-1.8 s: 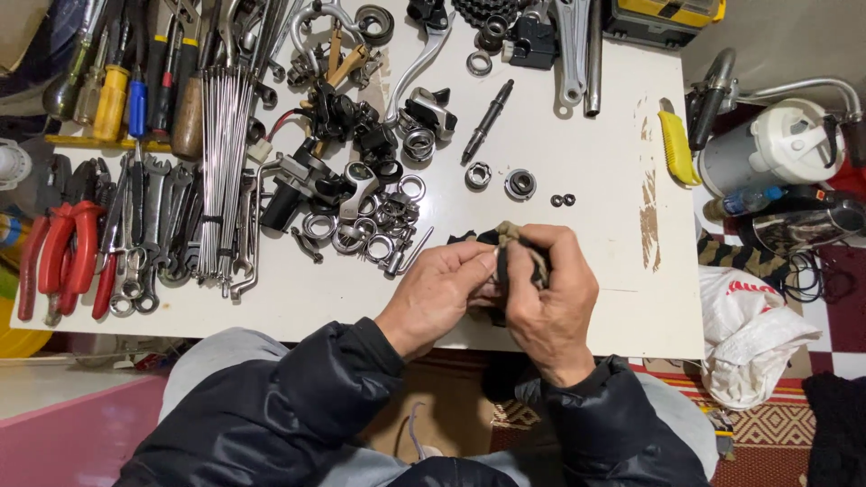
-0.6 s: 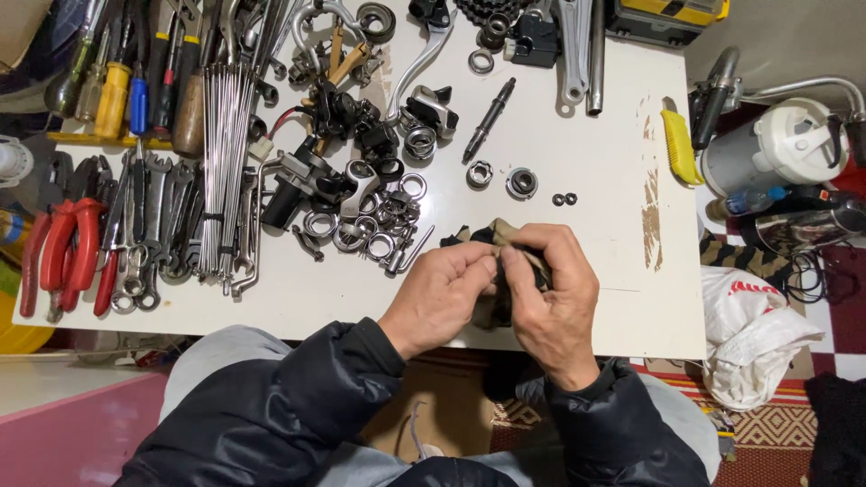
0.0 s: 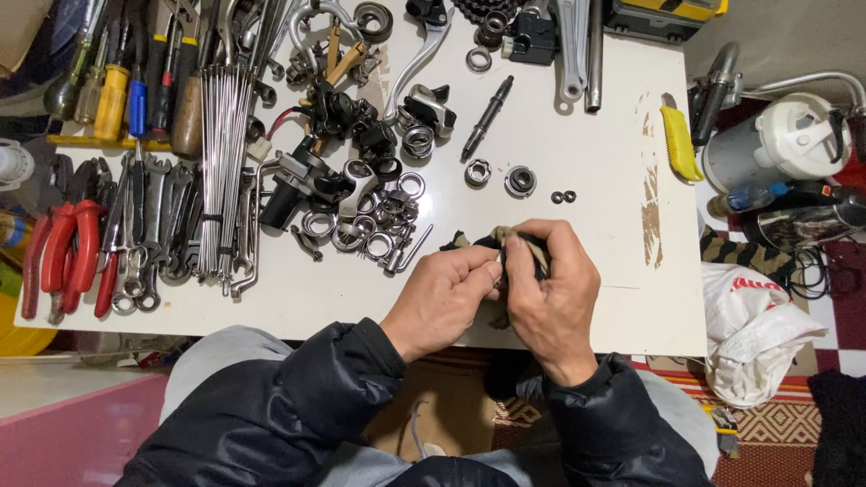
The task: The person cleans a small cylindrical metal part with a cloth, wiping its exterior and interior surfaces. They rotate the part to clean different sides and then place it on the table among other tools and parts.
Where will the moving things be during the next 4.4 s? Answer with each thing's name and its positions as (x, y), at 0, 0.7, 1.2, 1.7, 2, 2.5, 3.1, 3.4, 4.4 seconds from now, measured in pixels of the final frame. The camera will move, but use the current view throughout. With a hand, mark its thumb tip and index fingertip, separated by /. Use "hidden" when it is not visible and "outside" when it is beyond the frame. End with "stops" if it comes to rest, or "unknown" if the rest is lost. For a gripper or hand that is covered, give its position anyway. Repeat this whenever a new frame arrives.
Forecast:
silver ring-shaped metal cup: hidden (503, 256) (491, 248) (498, 251) (487, 241) (491, 243) (498, 247) stops
camouflage cloth: (510, 257) (528, 264) (511, 266) (516, 265) (502, 260) (506, 262) (514, 270) (516, 271) (523, 269)
left hand: (493, 265)/(511, 269) (494, 246)/(510, 248) (496, 248)/(509, 250) (493, 245)/(508, 247) (485, 240)/(498, 242) (485, 242)/(501, 244) (486, 240)/(502, 239) (489, 244)/(504, 241) (501, 252)/(500, 244)
right hand: (515, 237)/(515, 231) (533, 238)/(544, 216) (511, 252)/(518, 229) (528, 247)/(540, 229) (508, 256)/(518, 237) (515, 253)/(525, 241) (524, 245)/(536, 230) (527, 243)/(540, 231) (544, 236)/(539, 213)

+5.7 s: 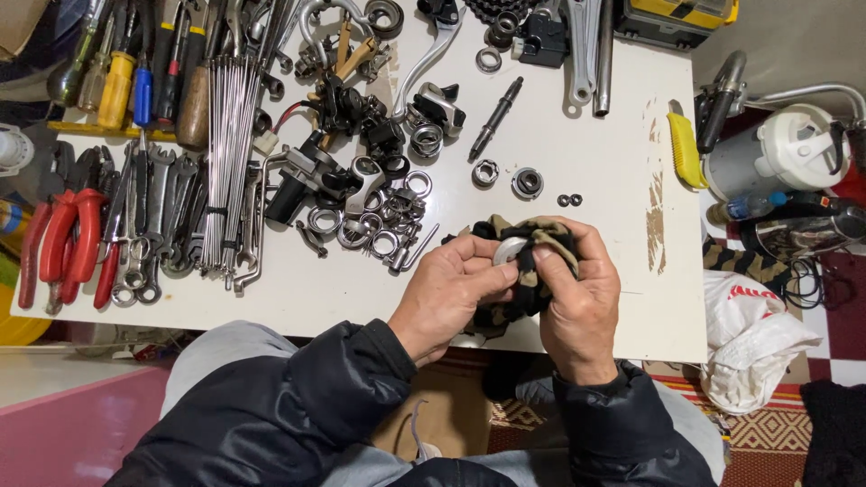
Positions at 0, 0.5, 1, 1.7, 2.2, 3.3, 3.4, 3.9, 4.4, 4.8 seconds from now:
silver ring-shaped metal cup: (510, 253) (501, 265) (508, 252) (491, 248) (494, 249) hidden hidden hidden hidden hidden
camouflage cloth: (528, 268) (526, 270) (533, 266) (513, 262) (509, 265) (505, 264) (498, 254) stops
left hand: (517, 270)/(512, 255) (515, 281)/(510, 269) (511, 265)/(508, 254) (496, 265)/(502, 233) (491, 267)/(500, 238) (487, 258)/(501, 246) (481, 259)/(500, 249) (483, 263)/(497, 257) stops
right hand: (542, 246)/(548, 220) (522, 260)/(526, 233) (534, 255)/(547, 220) (516, 244)/(517, 229) (519, 246)/(519, 234) (513, 251)/(512, 233) (500, 257)/(502, 239) stops

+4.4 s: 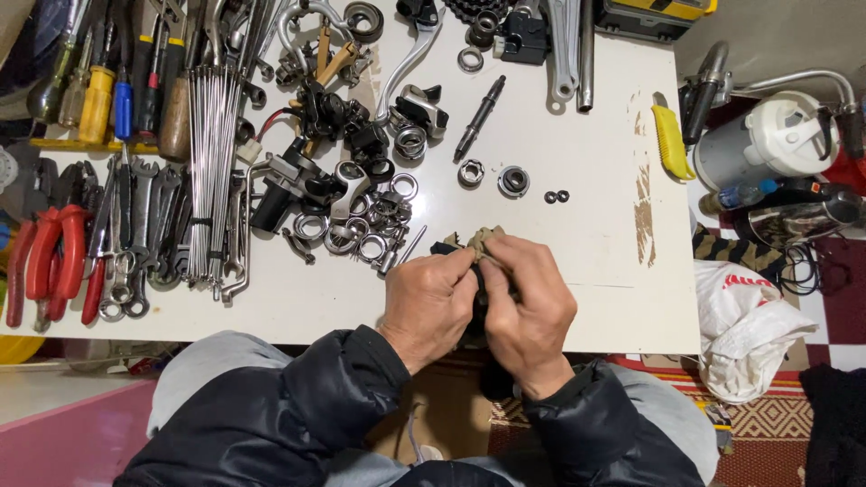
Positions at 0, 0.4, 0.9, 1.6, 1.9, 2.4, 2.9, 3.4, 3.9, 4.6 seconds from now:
camouflage cloth: (482, 260) (481, 259) (486, 256) (498, 283) (487, 261) (485, 259) (497, 288) (502, 289) (498, 292) (485, 257)
left hand: (469, 265)/(479, 262) (468, 263)/(481, 257) (472, 265)/(489, 250) (499, 264)/(500, 247) (480, 267)/(489, 256) (472, 266)/(487, 263) (490, 264)/(497, 246) (492, 271)/(497, 250) (486, 271)/(492, 250) (469, 274)/(485, 270)
right hand: (490, 255)/(487, 240) (485, 257)/(484, 240) (487, 257)/(485, 242) (505, 254)/(506, 235) (479, 267)/(482, 247) (484, 261)/(484, 244) (505, 248)/(503, 233) (510, 251)/(502, 240) (503, 248)/(498, 234) (481, 267)/(475, 252)

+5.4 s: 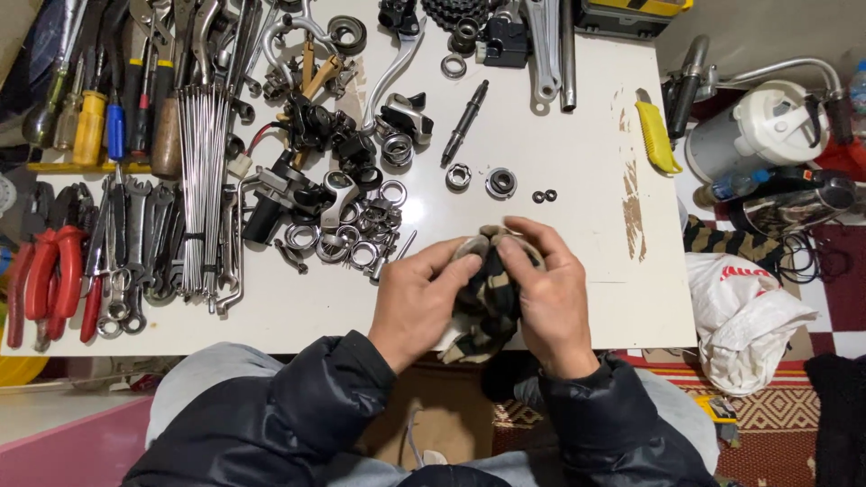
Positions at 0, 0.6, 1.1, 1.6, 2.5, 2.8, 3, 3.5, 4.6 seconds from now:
camouflage cloth: (491, 287) (477, 256) (497, 273) (483, 258) (489, 277) (505, 273) (513, 277) (505, 287) (508, 283)
left hand: (473, 255)/(483, 240) (465, 275)/(485, 261) (482, 279)/(493, 259) (476, 275)/(482, 283) (470, 273)/(481, 243) (466, 264)/(474, 229) (472, 270)/(476, 229) (468, 256)/(472, 224) (474, 260)/(483, 229)
right hand: (497, 244)/(502, 218) (474, 260)/(474, 233) (506, 231)/(510, 223) (487, 242)/(489, 232) (510, 218)/(510, 209) (545, 209)/(516, 198) (543, 208)/(508, 195) (530, 237)/(509, 224) (492, 270)/(511, 234)

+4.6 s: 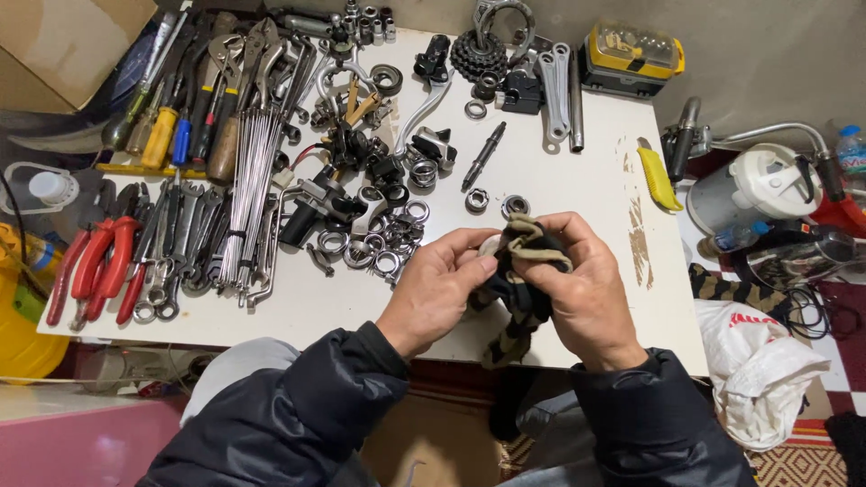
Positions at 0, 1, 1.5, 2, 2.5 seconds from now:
silver ring-shaped metal cup: (490, 248) (505, 258) (502, 253) (494, 259) (489, 252)
left hand: (488, 261)/(497, 236) (507, 275)/(516, 250) (503, 262)/(507, 231) (501, 273)/(500, 246) (490, 264)/(489, 246)
right hand: (507, 261)/(524, 230) (523, 250)/(540, 222) (537, 245)/(543, 216) (513, 266)/(516, 238) (513, 264)/(524, 243)

